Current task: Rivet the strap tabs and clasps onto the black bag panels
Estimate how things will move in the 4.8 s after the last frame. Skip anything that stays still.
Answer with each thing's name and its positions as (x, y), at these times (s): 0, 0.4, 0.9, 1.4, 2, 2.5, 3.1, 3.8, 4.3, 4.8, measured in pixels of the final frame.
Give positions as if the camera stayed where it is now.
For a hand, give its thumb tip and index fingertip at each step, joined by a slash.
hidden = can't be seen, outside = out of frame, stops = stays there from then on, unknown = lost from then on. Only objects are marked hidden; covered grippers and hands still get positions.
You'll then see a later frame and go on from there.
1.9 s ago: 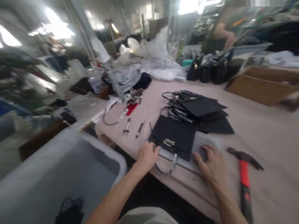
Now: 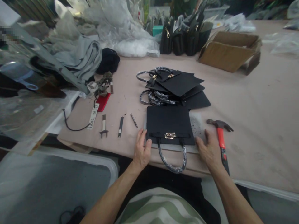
white speckled punching board: (176, 131) (176, 136) stops
two-pronged metal punch: (104, 126) (104, 126) (104, 126) (104, 126) (104, 126) (103, 124) (107, 123) (130, 130) (142, 131) (142, 130)
left hand: (147, 138)/(146, 129) (149, 148)/(147, 137) (151, 147)/(147, 137) (150, 150)/(147, 138) (150, 150)/(147, 139) (112, 122)/(110, 122) (114, 124)/(108, 124) (134, 133)/(134, 128) (149, 134)/(151, 132) (149, 133)/(150, 131)
right hand: (197, 136)/(203, 128) (198, 146)/(205, 137) (187, 144)/(189, 134) (166, 146)/(166, 144) (168, 142)/(166, 140) (166, 139)/(167, 138) stops

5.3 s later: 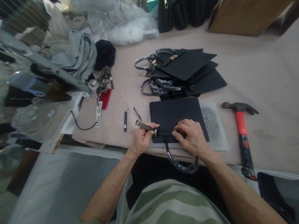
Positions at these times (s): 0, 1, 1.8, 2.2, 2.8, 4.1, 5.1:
claw hammer with red and black handle: (242, 134) (243, 140) (257, 179) (247, 179) (254, 140) (245, 142) (245, 142)
two-pronged metal punch: (147, 127) (155, 133) (157, 133) (157, 133) (158, 135) (192, 125) (197, 121)
left hand: (154, 130)/(155, 128) (159, 134)/(162, 131) (159, 134)/(163, 132) (160, 134)/(164, 132) (160, 135)/(162, 133) (191, 131)/(192, 126) (193, 129)/(196, 125)
right hand: (173, 132)/(175, 131) (234, 131)/(240, 133) (216, 156)/(219, 161) (234, 161)/(238, 170) (247, 136)/(249, 144) (201, 140)/(197, 133) (203, 141)/(201, 134)

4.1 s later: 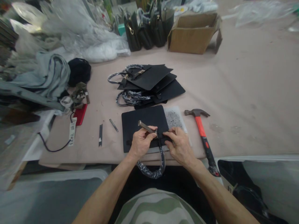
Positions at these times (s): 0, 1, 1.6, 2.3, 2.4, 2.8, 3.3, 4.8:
black bag panel with wrapped handle: (145, 126) (145, 126) (146, 126) (144, 126) (143, 126) (142, 125) (137, 128) (138, 135)
two-pronged metal punch: (148, 128) (151, 125) (146, 124) (141, 125) (140, 125) (138, 125) (137, 121) (137, 123)
left hand: (155, 133)/(157, 129) (158, 131)/(160, 128) (154, 128)/(155, 126) (148, 128)/(150, 126) (147, 127)/(149, 126) (147, 130)/(148, 127) (144, 125)/(147, 124) (148, 128)/(148, 127)
right hand: (168, 140)/(163, 134) (168, 140)/(166, 135) (163, 135)/(170, 140) (156, 139)/(157, 138) (156, 140)/(157, 141) (154, 137)/(156, 139) (151, 142)/(153, 143) (156, 150)/(156, 150)

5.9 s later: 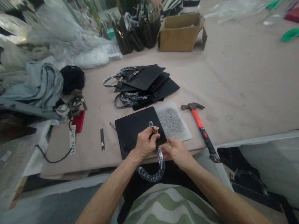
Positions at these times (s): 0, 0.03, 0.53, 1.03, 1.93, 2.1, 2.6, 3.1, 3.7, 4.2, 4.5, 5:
claw hammer with red and black handle: (201, 128) (201, 128) (201, 128) (219, 114) (218, 125) (218, 127) (202, 124) stops
two-pronged metal punch: (153, 128) (154, 129) (157, 132) (158, 130) (160, 133) (159, 132) (158, 132) (98, 129) (94, 142) stops
left hand: (157, 133)/(160, 131) (157, 134)/(160, 131) (159, 136)/(161, 132) (159, 136)/(161, 135) (159, 137)/(161, 136) (159, 137)/(161, 136) (160, 137)/(161, 134) (106, 129)/(106, 135) (126, 148)/(129, 143) (123, 153)/(131, 153) (121, 155)/(128, 157) (131, 158)/(130, 140)
right hand: (161, 146)/(160, 145) (161, 146)/(160, 146) (200, 128)/(203, 125) (212, 113)/(210, 122) unknown

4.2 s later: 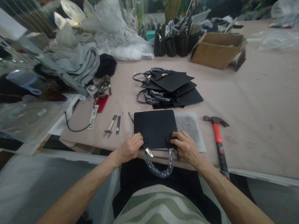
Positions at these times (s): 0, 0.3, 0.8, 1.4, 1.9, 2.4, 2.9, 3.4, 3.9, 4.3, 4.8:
black bag panel with wrapped handle: (156, 129) (155, 129) (160, 129) (163, 129) (161, 126) stops
left hand: (138, 143)/(145, 146) (136, 144)/(141, 149) (143, 150)/(147, 134) (146, 149)/(149, 133) (142, 148)/(146, 132) (142, 145)/(145, 133) (143, 144)/(146, 135) (144, 144)/(147, 133) (144, 144)/(146, 133) stops
right hand: (178, 142)/(170, 143) (177, 141)/(169, 140) (177, 149)/(173, 137) (183, 149)/(175, 138) (181, 148)/(172, 138) (180, 147)/(171, 136) (181, 147)/(172, 136) (180, 146)/(173, 136) (181, 145)/(173, 135) (181, 146)/(173, 135) (179, 143)/(173, 134)

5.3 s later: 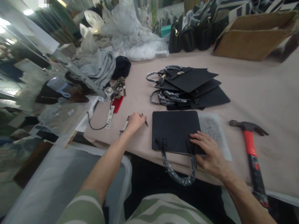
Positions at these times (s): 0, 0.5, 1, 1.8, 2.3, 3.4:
flat dark metal chisel: (133, 126) (133, 126) (136, 124) (163, 131) (164, 133) (169, 135)
left hand: (145, 116)/(143, 119) (133, 123)/(130, 126) (138, 125)/(135, 126) (169, 136)/(164, 127) (169, 137)/(168, 134) (173, 138)/(174, 137)

